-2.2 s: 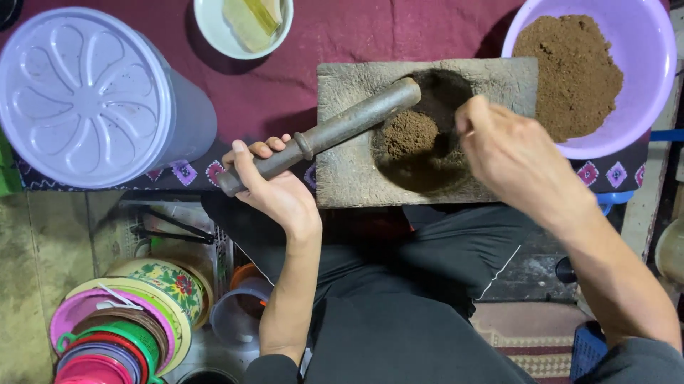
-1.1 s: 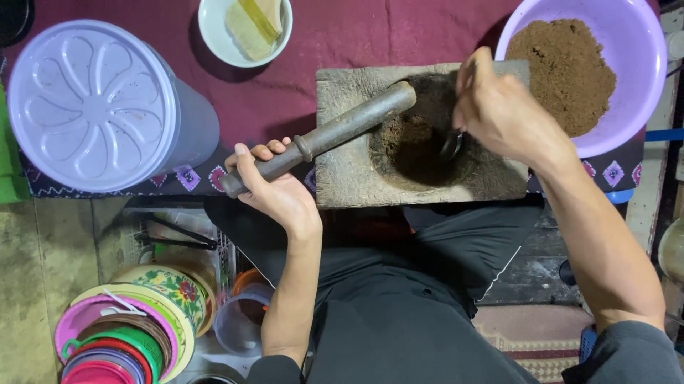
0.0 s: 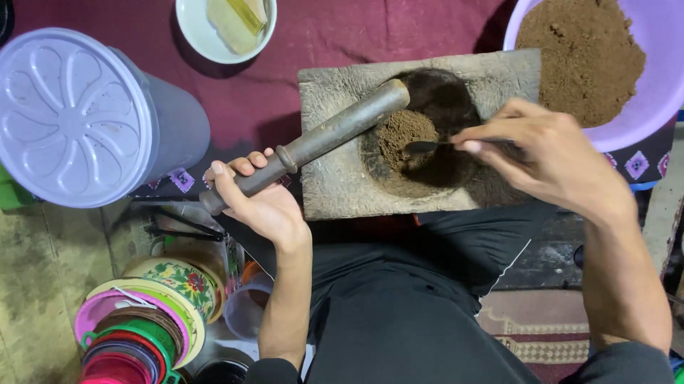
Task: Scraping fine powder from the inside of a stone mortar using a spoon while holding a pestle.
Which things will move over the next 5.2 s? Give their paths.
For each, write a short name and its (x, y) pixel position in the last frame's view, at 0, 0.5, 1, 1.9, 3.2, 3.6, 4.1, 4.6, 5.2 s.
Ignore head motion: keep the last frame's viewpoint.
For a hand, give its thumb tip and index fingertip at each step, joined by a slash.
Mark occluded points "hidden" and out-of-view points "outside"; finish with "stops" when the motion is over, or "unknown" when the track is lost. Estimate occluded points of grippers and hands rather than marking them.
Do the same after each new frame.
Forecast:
dark grey pestle: (306, 147) (307, 146) (306, 149) (307, 150) (300, 153) (302, 156) (306, 154) (310, 146) (314, 135)
small metal spoon: (454, 144) (441, 137) (437, 148) (452, 147) (422, 151) (421, 164) (451, 120) (426, 141) (431, 136)
right hand: (472, 156)/(456, 137) (457, 156)/(443, 134) (453, 157)/(437, 141) (462, 161)/(452, 139) (441, 171)/(427, 149) (440, 169)/(426, 167) (457, 144)/(445, 127) (443, 148)/(427, 131) (452, 147)/(440, 125)

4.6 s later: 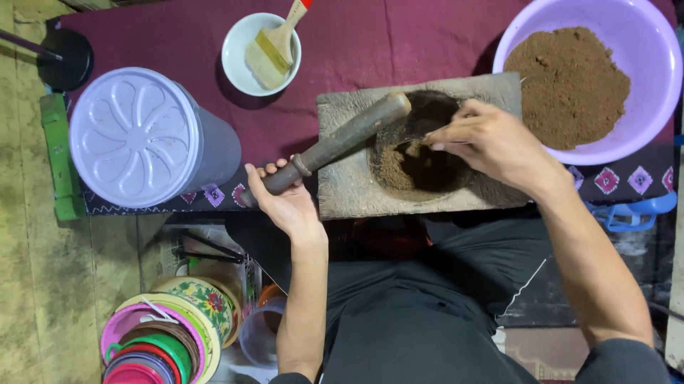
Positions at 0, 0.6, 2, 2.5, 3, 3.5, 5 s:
dark grey pestle: (326, 150) (329, 142) (333, 139) (335, 137) (336, 139) stops
small metal spoon: (424, 142) (429, 139) (404, 127) (408, 133) (402, 150) (457, 146) (425, 144)
right hand: (440, 147)/(425, 133) (448, 148)/(436, 129) (429, 145)/(414, 129) (435, 165)/(407, 150) (426, 161)/(404, 150) (449, 150)/(457, 136) (423, 138)/(422, 126)

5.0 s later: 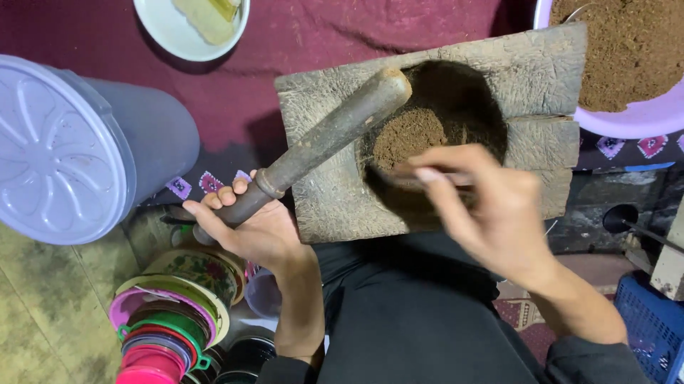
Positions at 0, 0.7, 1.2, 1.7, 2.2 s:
small metal spoon: (433, 179) (451, 194) (441, 169) (468, 169) (441, 194)
right hand: (431, 168)/(429, 150) (465, 181)/(476, 170) (443, 177)/(456, 167) (476, 156)/(478, 144) (447, 183)/(448, 167)

